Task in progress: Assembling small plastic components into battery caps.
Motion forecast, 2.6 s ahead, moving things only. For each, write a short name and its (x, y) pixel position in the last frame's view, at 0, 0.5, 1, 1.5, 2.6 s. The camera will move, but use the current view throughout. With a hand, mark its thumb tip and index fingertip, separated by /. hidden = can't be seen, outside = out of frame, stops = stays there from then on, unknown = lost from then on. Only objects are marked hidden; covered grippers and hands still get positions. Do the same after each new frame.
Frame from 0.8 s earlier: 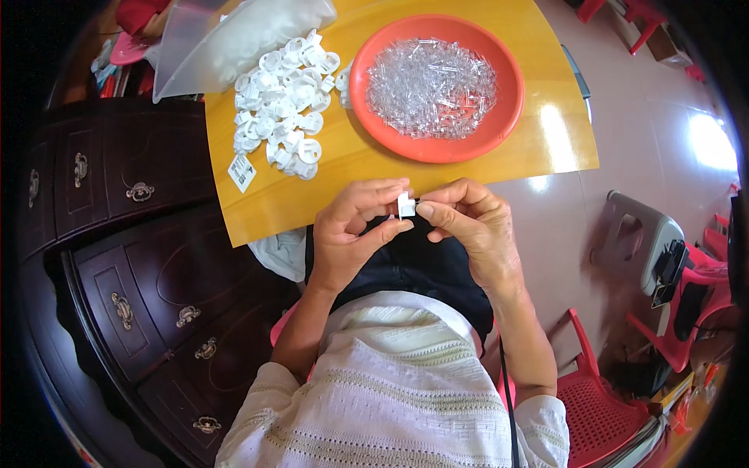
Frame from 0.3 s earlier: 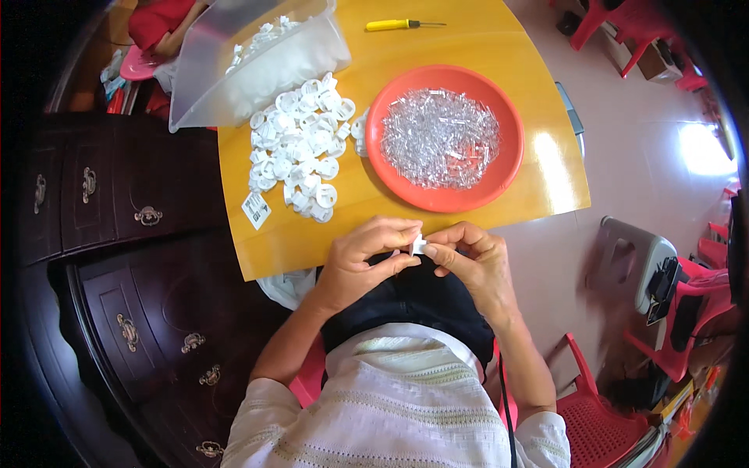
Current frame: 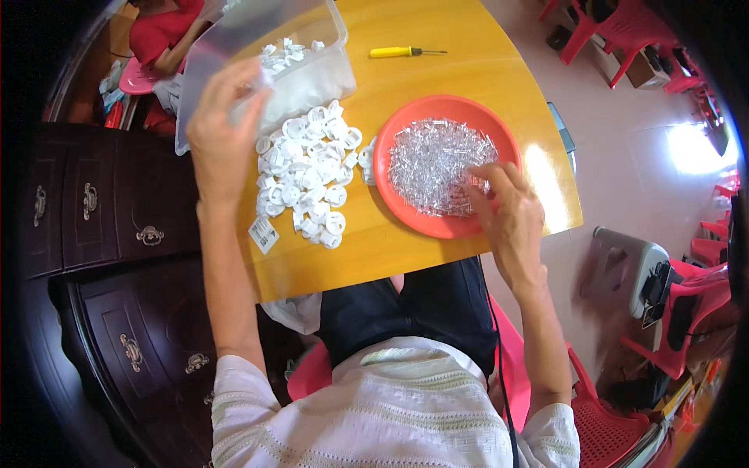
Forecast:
small clear plastic pin: hidden hidden (435, 189) (442, 195) (418, 248)
left hand: (263, 93)/(257, 66) (353, 182)/(361, 161) (424, 204)/(426, 177) (413, 194)/(416, 183) (400, 229)/(414, 227)
right hand: (473, 193)/(478, 179) (463, 171)/(469, 164) (448, 187)/(449, 183) (452, 197)/(449, 183) (430, 248)/(424, 232)

